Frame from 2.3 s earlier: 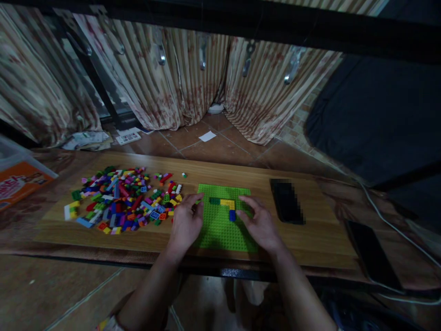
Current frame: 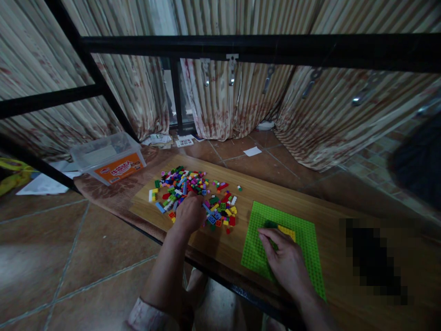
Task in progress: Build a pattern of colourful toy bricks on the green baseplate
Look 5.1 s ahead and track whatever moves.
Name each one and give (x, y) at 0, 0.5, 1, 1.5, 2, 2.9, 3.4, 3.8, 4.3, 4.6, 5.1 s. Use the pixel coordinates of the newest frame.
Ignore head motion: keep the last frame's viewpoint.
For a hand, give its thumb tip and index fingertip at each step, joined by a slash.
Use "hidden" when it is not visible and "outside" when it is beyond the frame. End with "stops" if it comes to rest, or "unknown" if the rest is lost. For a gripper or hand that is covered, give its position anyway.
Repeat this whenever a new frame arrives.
long light blue brick: hidden hidden hidden hidden (217, 206) (268, 234) (268, 233) (270, 236) (275, 236) (288, 234) (276, 233)
left hand: (202, 208)/(205, 206) (213, 209)/(214, 205) (214, 215)/(216, 207) (215, 211)/(215, 206) (216, 209)/(213, 201) (269, 233)/(271, 230) (270, 221)/(268, 233) (270, 224)/(268, 237) (243, 201)/(242, 213) (219, 198)/(215, 202) (237, 202)/(235, 202)
right hand: (262, 237)/(256, 233) (262, 236)/(256, 233) (260, 237)/(252, 234) (251, 240)/(244, 238) (248, 241)/(241, 240) (268, 229)/(265, 228) (277, 225)/(269, 226) (277, 228)/(271, 235) (286, 229)/(282, 235) (292, 234)/(294, 229) (279, 238)/(277, 236)

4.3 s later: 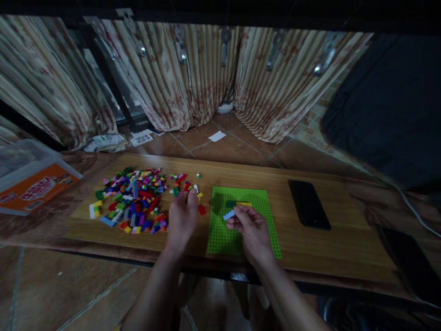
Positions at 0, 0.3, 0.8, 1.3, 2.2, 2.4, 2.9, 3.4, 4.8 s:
long light blue brick: (229, 215) (242, 209) (233, 211) (236, 209) stops
left hand: (196, 191)/(198, 203) (174, 193)/(174, 199) (191, 193)/(192, 193) (225, 210)/(227, 202) (231, 210)/(230, 199) (231, 213)/(231, 200) (231, 212)/(232, 201) (233, 207)/(235, 207) (229, 214)/(229, 201)
right hand: (235, 206)/(235, 213) (244, 208)/(247, 203) (235, 216)/(234, 214) (244, 211)/(239, 211) (247, 212)/(244, 209) (246, 213)/(242, 209) (245, 210)/(241, 210) (247, 206)/(247, 205) (259, 199)/(254, 199)

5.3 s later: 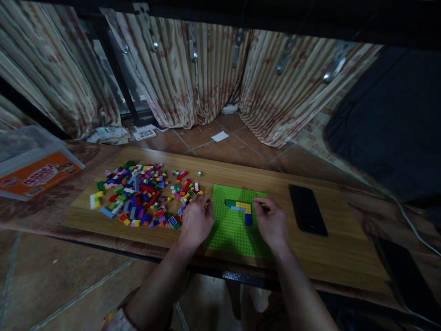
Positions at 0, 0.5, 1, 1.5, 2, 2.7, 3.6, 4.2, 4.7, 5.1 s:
small yellow and light blue brick piece: hidden hidden hidden hidden (211, 200) hidden (194, 207) hidden hidden hidden
yellow brick: (97, 200) (97, 200) (97, 200) (97, 200) (97, 200) (97, 200) (97, 200) (97, 200) (97, 200) (125, 196)
left hand: (210, 203)/(214, 196) (190, 193)/(194, 187) (180, 201)/(183, 198) (178, 202)/(185, 200) (209, 203)/(212, 205) (225, 208)/(222, 214) (186, 210)/(196, 204) (159, 202)/(171, 195) (37, 205)/(42, 199) (30, 206)/(35, 203)
right hand: (257, 203)/(253, 201) (256, 202)/(253, 202) (246, 204)/(245, 203) (241, 205)/(239, 203) (211, 215)/(213, 201) (219, 216)/(220, 219) (191, 214)/(194, 208) (172, 194)/(166, 192) (100, 196)/(94, 196) (81, 211)/(77, 205)

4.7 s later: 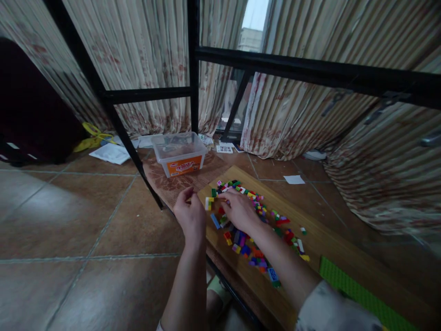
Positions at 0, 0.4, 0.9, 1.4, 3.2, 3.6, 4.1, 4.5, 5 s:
white brick: (207, 203) (206, 203) (282, 224) (298, 243) (297, 239) (287, 235) hidden hidden hidden
yellow brick: (210, 203) (236, 214) (276, 231) (288, 253) (277, 236) (265, 229) hidden hidden hidden
left hand: (196, 192)/(195, 187) (194, 191)/(190, 187) (285, 220)/(282, 228) (299, 240)/(297, 242) (291, 240)/(290, 235) (273, 233)/(275, 227) (267, 230)/(273, 232) (213, 203)/(209, 197) (224, 218)/(226, 216)
right hand: (223, 202)/(217, 199) (206, 207)/(204, 199) (286, 234)/(286, 217) (306, 245)/(293, 241) (300, 240)/(288, 240) (289, 237)/(282, 236) (281, 228)/(275, 225) (242, 212)/(238, 203) (264, 231)/(257, 222)

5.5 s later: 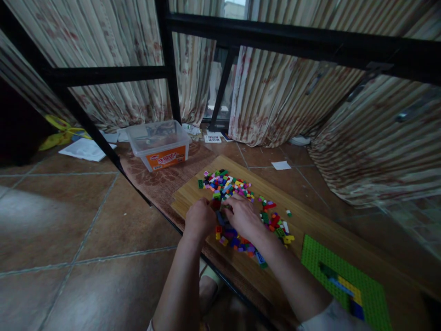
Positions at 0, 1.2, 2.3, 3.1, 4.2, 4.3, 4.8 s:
small lime green brick: hidden (331, 280) (333, 277) (320, 277) hidden hidden (321, 270)
left hand: (209, 208)/(211, 206) (348, 282)/(344, 282) (322, 272)/(323, 271) (326, 279)/(325, 273) (330, 281)/(329, 268) (330, 284)/(330, 269) (321, 285)/(326, 270)
right hand: (225, 209)/(221, 206) (344, 293)/(337, 279) (347, 291)/(344, 287) (334, 283)/(334, 281) (385, 303)/(362, 282) (392, 305)/(369, 284) (412, 315)/(383, 292)

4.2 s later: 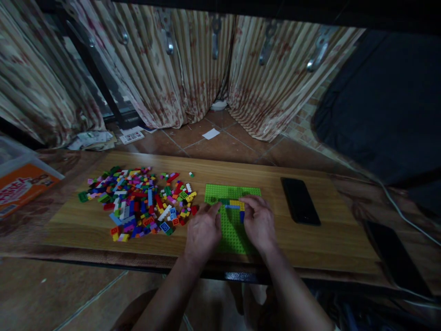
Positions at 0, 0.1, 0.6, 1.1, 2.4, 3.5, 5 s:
left hand: (218, 214)/(221, 204) (219, 216)/(222, 205) (218, 220)/(223, 206) (223, 220)/(223, 206) (99, 203)/(110, 208) (109, 223)/(115, 230) (146, 216)/(154, 209)
right hand: (249, 205)/(238, 200) (252, 204)/(242, 199) (260, 203)/(249, 199) (260, 205)/(250, 201) (170, 239)/(166, 235) (140, 220)/(139, 219) (138, 207)/(145, 201)

